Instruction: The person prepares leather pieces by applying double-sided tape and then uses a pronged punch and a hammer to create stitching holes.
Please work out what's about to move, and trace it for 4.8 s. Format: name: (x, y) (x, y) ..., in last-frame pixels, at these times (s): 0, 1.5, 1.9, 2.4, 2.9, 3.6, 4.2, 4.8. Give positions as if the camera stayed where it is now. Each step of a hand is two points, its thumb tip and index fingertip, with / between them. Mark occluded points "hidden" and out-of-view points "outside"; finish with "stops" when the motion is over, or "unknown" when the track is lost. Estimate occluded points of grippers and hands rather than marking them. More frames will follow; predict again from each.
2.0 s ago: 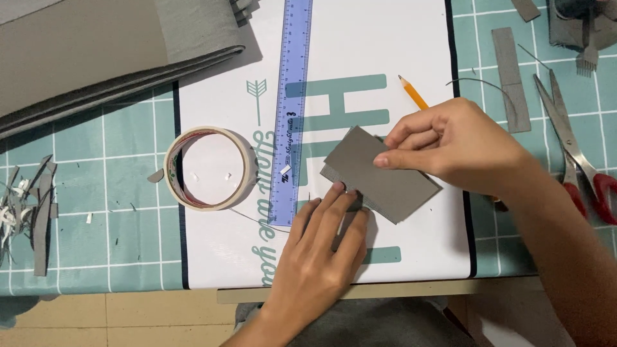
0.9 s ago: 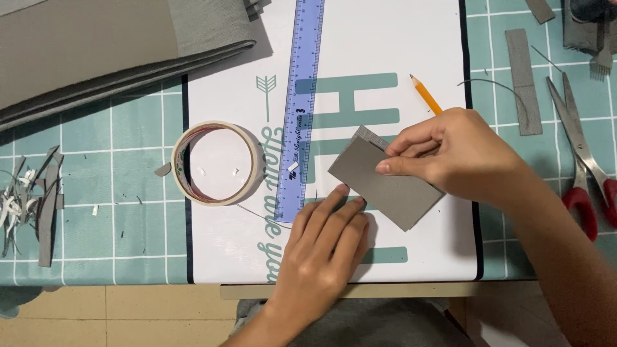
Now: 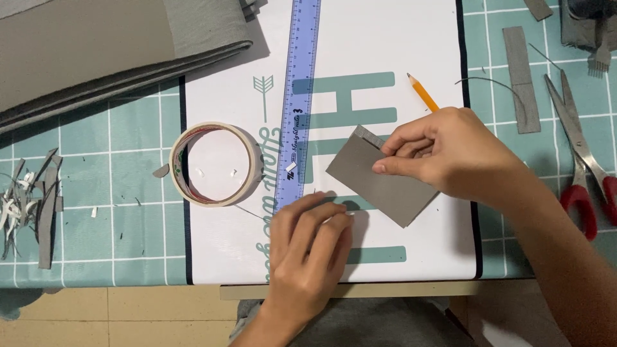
left hand: (344, 216)/(345, 217) (351, 206)/(352, 190) (351, 207)/(352, 189) (345, 204)/(350, 189) (346, 203)/(349, 189) (354, 215)/(361, 199) (343, 216)/(356, 204) (369, 226)/(368, 206)
right hand: (376, 170)/(379, 171) (376, 189)/(388, 169) (378, 189)/(390, 168) (376, 191)/(394, 164) (375, 191)/(396, 163) (377, 190)/(396, 162) (399, 171)/(406, 148) (414, 162)/(418, 149)

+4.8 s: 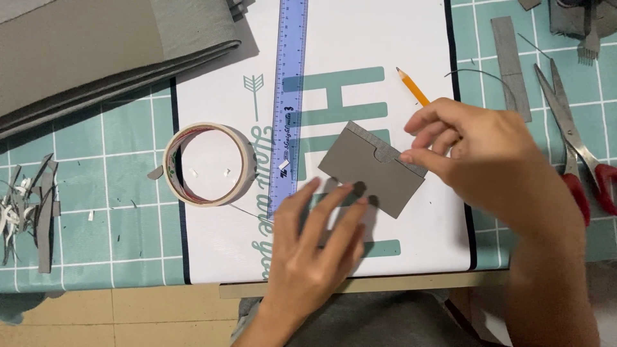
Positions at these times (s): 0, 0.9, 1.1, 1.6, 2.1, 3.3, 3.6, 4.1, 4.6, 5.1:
grey layered leather card holder: (373, 170) (372, 170) (373, 170) (374, 169) (374, 169) (376, 170) (375, 170) (382, 178) (402, 234) (405, 241)
left hand: (362, 221)/(360, 201) (389, 240)/(384, 203) (389, 239)/(384, 202) (345, 211)/(337, 185) (351, 213)/(347, 193) (350, 213)/(345, 195) (346, 211)/(344, 195) (324, 220)/(306, 181) (354, 238)/(349, 233) (353, 239)/(350, 233)
right hand: (406, 156)/(409, 143) (403, 179)/(414, 160) (405, 178)/(415, 163) (394, 168)/(398, 144) (365, 174)/(379, 144) (362, 147)/(376, 125) (349, 157)/(373, 117) (357, 172)/(369, 144) (380, 207)/(399, 233) (378, 212)/(399, 237)

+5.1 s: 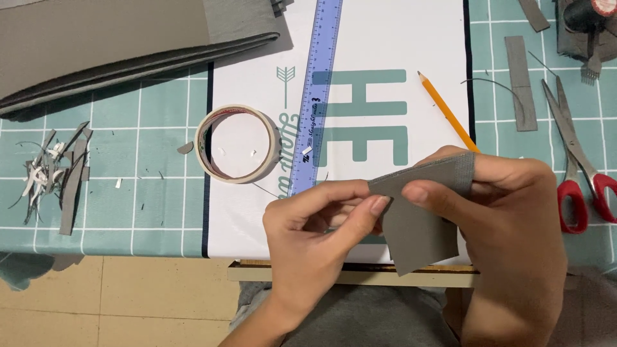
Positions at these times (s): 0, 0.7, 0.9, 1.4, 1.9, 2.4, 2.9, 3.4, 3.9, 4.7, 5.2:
left hand: (380, 202)/(376, 199) (385, 202)/(379, 204) (386, 203)/(377, 206) (386, 196)/(383, 194) (388, 196)/(384, 196) (384, 190)/(384, 197) (393, 195)/(382, 194) (390, 194)/(388, 201) (388, 196)/(387, 206) (386, 191)/(383, 196) (382, 186)/(383, 194)
right hand: (402, 183)/(419, 208) (408, 184)/(418, 199) (408, 185)/(420, 195) (410, 181)/(417, 200) (412, 176)/(427, 203) (409, 179)/(416, 188) (412, 177)/(417, 193) (415, 179)/(421, 190) (413, 180)/(417, 187) (420, 168)/(416, 178) (427, 165)/(430, 206)

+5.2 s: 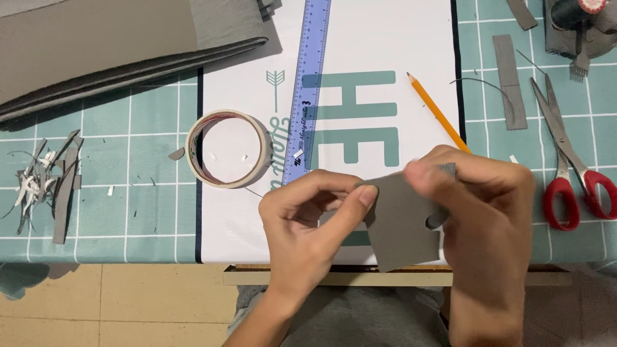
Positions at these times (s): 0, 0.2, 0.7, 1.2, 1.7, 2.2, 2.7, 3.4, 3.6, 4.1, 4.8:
grey layered leather card holder: (408, 217) (399, 212) (398, 195) (383, 195) (387, 204) (374, 224) (381, 220) (370, 213) (356, 198) (364, 209) (365, 189)
left hand: (369, 190)/(370, 197) (365, 187)/(364, 192) (371, 208)/(373, 196) (358, 191)/(339, 156) (352, 185)/(345, 189) (382, 217)/(379, 214) (366, 202)/(358, 193) (348, 183)/(345, 188) (329, 171)/(325, 179) (345, 182)/(339, 193) (353, 163)/(338, 138)
right hand: (413, 168)/(417, 208) (415, 158)/(402, 191) (407, 185)/(414, 139) (403, 192)/(411, 179) (402, 194)/(409, 193) (385, 206)/(386, 206) (395, 183)/(397, 191) (406, 158)/(389, 193) (373, 198)/(380, 192) (373, 169)/(372, 168) (404, 160)/(392, 139)

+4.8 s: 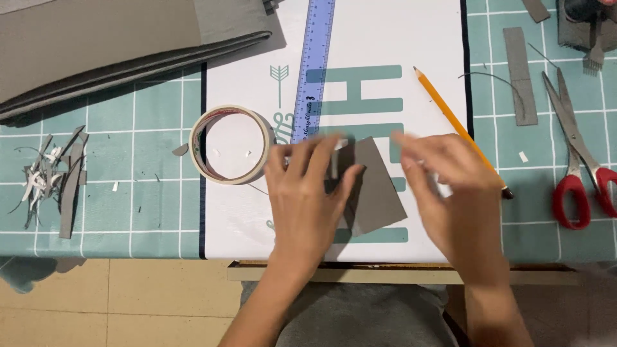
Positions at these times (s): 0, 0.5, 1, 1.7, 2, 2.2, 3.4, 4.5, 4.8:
grey layered leather card holder: (367, 188) (362, 189) (362, 189) (362, 189) (362, 189) (362, 189) (362, 189) (389, 161) (390, 164)
left hand: (355, 161)/(339, 136) (377, 188)/(367, 160) (400, 219)/(375, 157) (369, 244)/(369, 212) (386, 270)/(380, 236) (390, 270)/(382, 228) (314, 175)/(330, 149) (286, 188)/(283, 160) (328, 153)/(332, 129)
right hand: (407, 158)/(395, 137) (417, 197)/(386, 189) (426, 229)/(401, 218) (438, 230)/(407, 219) (431, 226)/(405, 216) (419, 217)/(404, 217) (387, 144)/(359, 136) (415, 148)/(401, 130) (419, 173)/(428, 148)

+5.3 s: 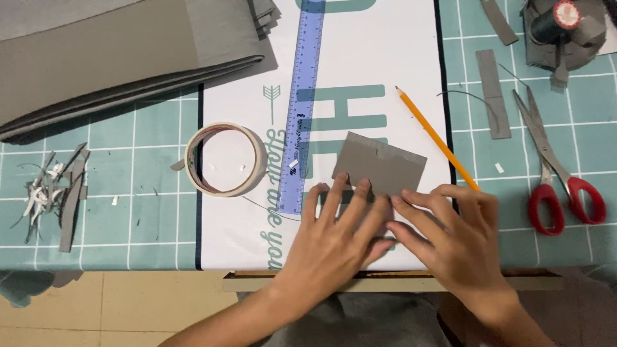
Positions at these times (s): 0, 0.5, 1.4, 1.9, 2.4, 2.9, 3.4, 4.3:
grey layered leather card holder: (379, 170) (381, 170) (380, 167) (387, 190) (375, 214) (371, 186) (385, 154) (370, 174)
left hand: (398, 238)/(381, 197) (365, 212)/(356, 185) (366, 194)/(366, 159) (373, 192)/(380, 186) (379, 192)/(378, 190) (353, 183)/(351, 173) (335, 175)/(348, 146) (429, 231)/(401, 176)
right hand: (389, 217)/(396, 199) (411, 214)/(417, 204) (388, 212)/(398, 181) (416, 189)/(428, 170) (399, 183)/(401, 176) (416, 158)/(415, 156) (424, 161)/(416, 156) (550, 63)/(562, 77)

